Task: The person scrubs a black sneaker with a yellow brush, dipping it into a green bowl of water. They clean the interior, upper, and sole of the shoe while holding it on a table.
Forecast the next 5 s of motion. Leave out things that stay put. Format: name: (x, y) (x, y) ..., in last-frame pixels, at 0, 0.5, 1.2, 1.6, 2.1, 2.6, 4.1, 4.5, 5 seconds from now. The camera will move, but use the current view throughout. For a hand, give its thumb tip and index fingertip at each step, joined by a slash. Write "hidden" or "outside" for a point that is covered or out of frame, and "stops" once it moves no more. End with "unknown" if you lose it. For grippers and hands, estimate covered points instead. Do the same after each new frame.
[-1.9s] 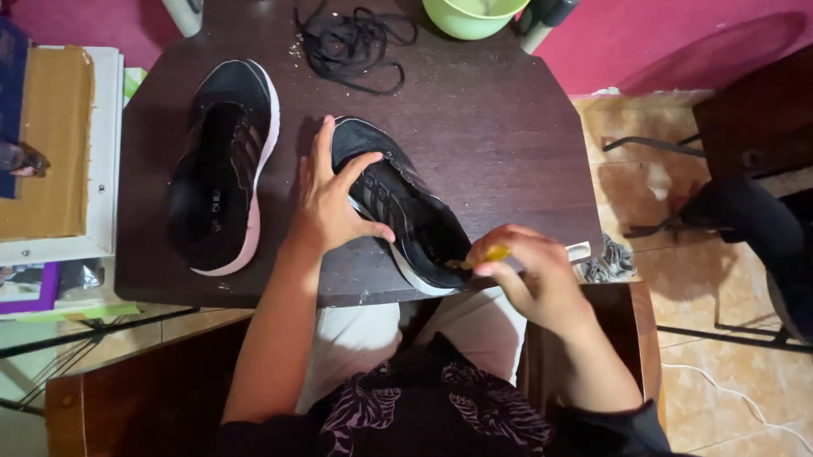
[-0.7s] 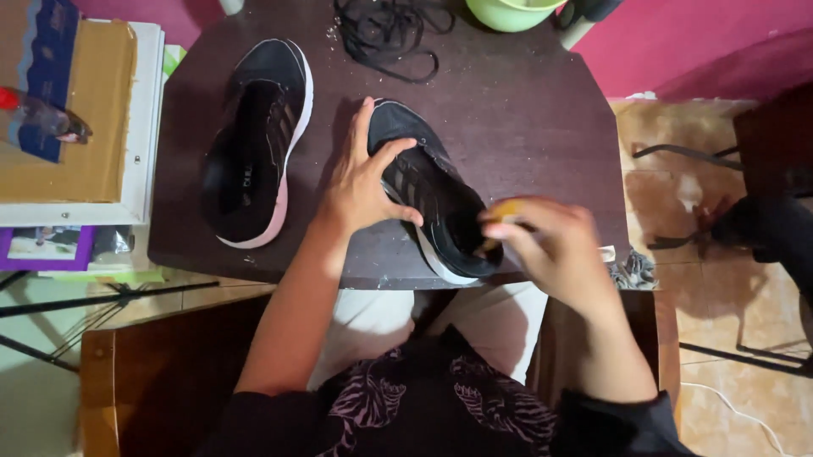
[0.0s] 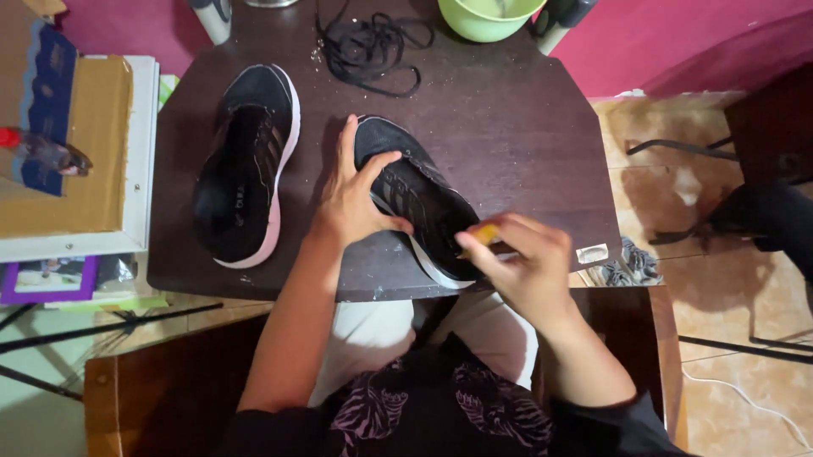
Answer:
yellow toothbrush: (481, 236) (498, 243) (487, 222) (467, 224) (461, 220) (465, 211) (451, 198) (478, 205) (476, 223)
right hand: (454, 238)/(468, 244) (490, 238)/(497, 236) (481, 214)/(491, 213) (451, 221)/(455, 219) (450, 223)/(452, 216) (467, 214)/(465, 204) (458, 201)/(456, 196) (502, 201)/(499, 198) (471, 228)/(471, 220)

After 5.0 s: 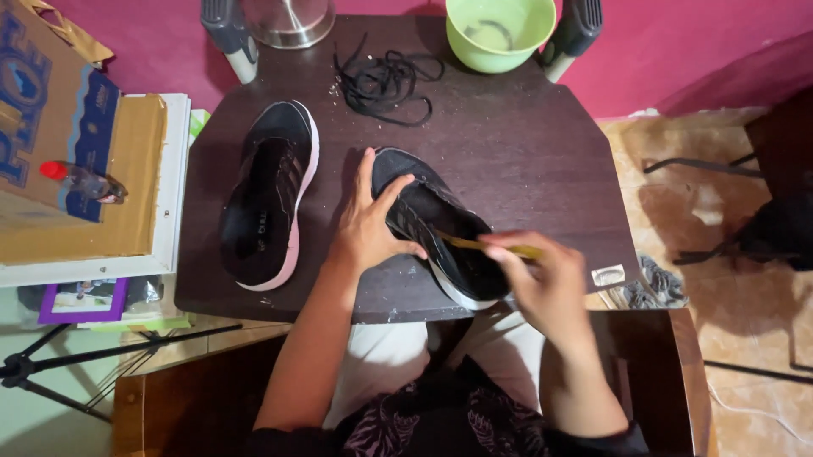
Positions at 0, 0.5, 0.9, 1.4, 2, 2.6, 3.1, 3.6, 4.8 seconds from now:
yellow toothbrush: (488, 246) (499, 276) (476, 240) (460, 217) (481, 240) (493, 253) (498, 258) (498, 264) (502, 257)
left hand: (426, 261)/(412, 177) (426, 257)/(413, 178) (435, 270)/(421, 210) (423, 265)/(415, 208) (434, 267)/(410, 213) (435, 265)/(411, 212) (437, 264)/(414, 211) (436, 265)/(418, 207) (434, 262)/(421, 200)
right hand: (483, 251)/(483, 243) (488, 289)/(486, 279) (498, 267)/(478, 257) (480, 250)/(466, 247) (507, 282)/(493, 266) (520, 296)/(508, 281) (519, 300)/(504, 279) (520, 303)/(502, 279) (525, 290)/(503, 287)

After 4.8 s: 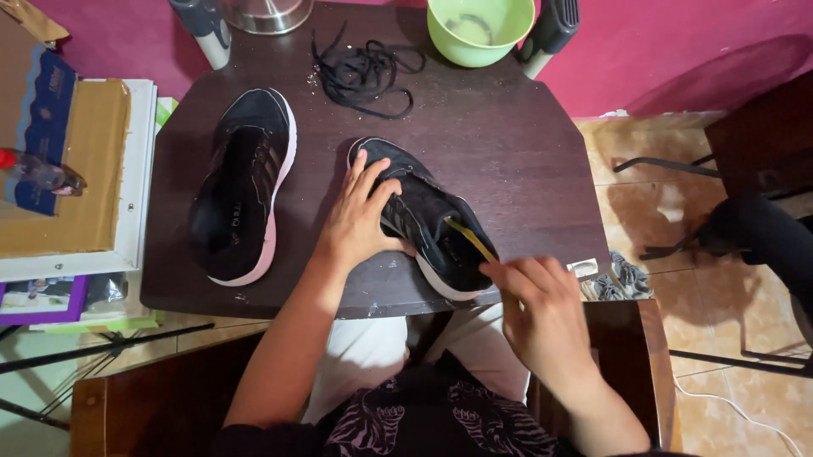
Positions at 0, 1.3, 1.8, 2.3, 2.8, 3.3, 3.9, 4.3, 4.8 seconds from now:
black sneaker with white sole: (426, 218) (428, 217) (427, 216) (427, 217) (429, 216) (432, 217) (431, 220) (428, 214) (441, 184)
yellow toothbrush: (480, 248) (501, 265) (495, 247) (535, 242) (491, 260) (511, 271) (494, 272) (524, 282) (517, 282)
left hand: (412, 254)/(400, 191) (415, 252)/(416, 180) (412, 250)/(416, 179) (405, 255)/(417, 181) (425, 257)/(417, 180) (425, 249)/(415, 180) (425, 250)/(415, 180) (471, 311)/(422, 235) (501, 284)/(457, 256)
right hand: (502, 280)/(481, 277) (521, 310)/(509, 295) (512, 283)/(502, 268) (566, 273)/(561, 261) (500, 266)/(486, 258) (559, 277)/(525, 275) (513, 276)/(487, 275) (561, 289)/(536, 295) (544, 316)/(527, 306)

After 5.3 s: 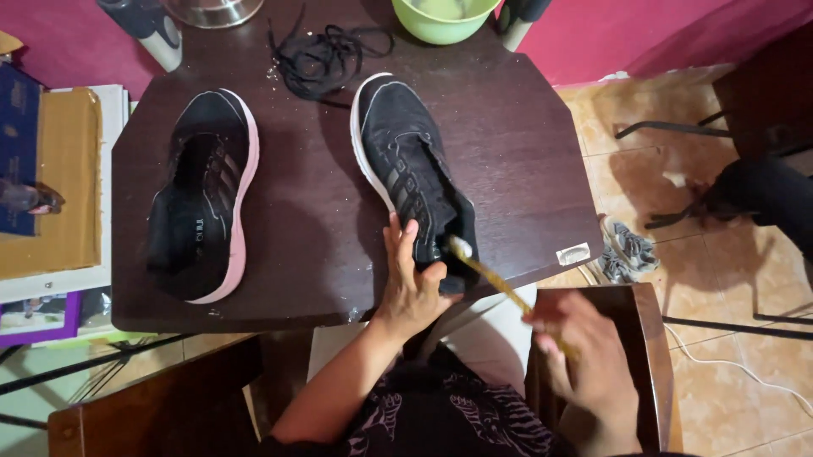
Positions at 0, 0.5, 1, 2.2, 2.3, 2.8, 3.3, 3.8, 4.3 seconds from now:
black sneaker with white sole: (414, 178) (415, 175) (413, 188) (416, 193) stops
yellow toothbrush: (508, 292) (522, 274) (531, 258) (519, 254) (499, 279) (484, 278) (453, 226) (443, 224) (467, 199)
left hand: (480, 293)/(440, 270) (474, 276)/(439, 267) (452, 271)/(427, 264) (437, 278)/(383, 246) (421, 284)/(374, 252) (421, 276)/(358, 240) (412, 277)/(351, 236) (412, 275)/(355, 234) (413, 273)/(358, 235)
right hand: (544, 338)/(529, 329) (578, 308)/(568, 311) (609, 265)/(584, 264) (565, 280)/(568, 285) (541, 299)/(555, 301) (527, 321)/(508, 298) (489, 276)/(469, 250) (479, 271)/(469, 277) (507, 249)/(483, 236)

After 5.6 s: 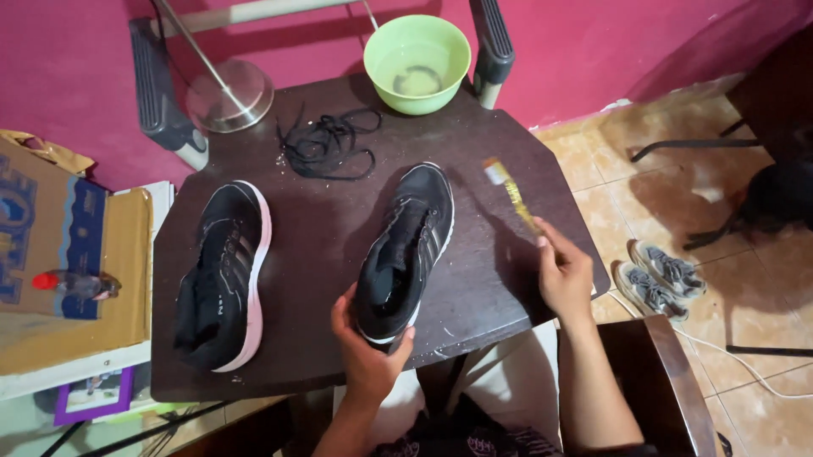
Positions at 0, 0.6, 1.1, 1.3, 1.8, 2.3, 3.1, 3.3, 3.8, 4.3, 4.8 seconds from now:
black sneaker with white sole: (405, 253) (403, 253) (401, 251) (401, 255) (402, 254) (403, 255) (401, 256) (398, 254) (391, 254) stops
yellow toothbrush: (520, 206) (464, 227) (466, 220) (482, 192) (482, 185) (456, 208) (490, 189) (549, 184) (470, 260) (435, 291) (509, 218)
left hand: (412, 331)/(343, 297) (411, 320)/(349, 294) (406, 319)/(351, 291) (407, 323)/(350, 290) (407, 320)/(353, 290) (408, 321)/(355, 290) (408, 321)/(355, 291) (405, 322)/(338, 288) (380, 318)/(326, 280) stops
right hand: (543, 238)/(537, 221) (501, 247)/(492, 257) (506, 247)/(493, 249) (520, 238)/(500, 211) (519, 240)/(498, 199) (498, 246)/(475, 222) (525, 227)/(506, 213) (563, 219)/(565, 200) (508, 291)/(495, 283) (473, 320)/(458, 322) (531, 265)/(521, 243)

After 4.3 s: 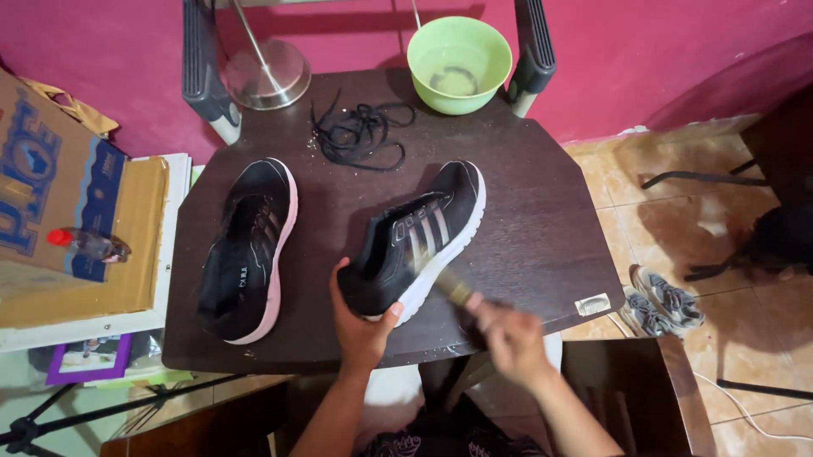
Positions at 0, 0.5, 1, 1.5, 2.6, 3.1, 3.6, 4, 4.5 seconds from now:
yellow toothbrush: (455, 288) (535, 224) (500, 262) (465, 261) (444, 294) (415, 312) (425, 314) (446, 284) (434, 297)
left hand: (408, 305)/(350, 264) (402, 303)/(347, 262) (398, 304)/(352, 260) (405, 307)/(346, 261) (412, 312)/(348, 260) (407, 316)/(341, 257) (394, 319)/(345, 259) (411, 319)/(348, 262) (414, 324)/(341, 256)
right hand: (489, 320)/(474, 320) (551, 273)/(544, 250) (518, 303)/(506, 304) (498, 296)/(493, 308) (487, 317)/(489, 329) (465, 326)/(442, 324) (476, 328)/(453, 324) (482, 311)/(470, 318) (481, 330)/(464, 327)

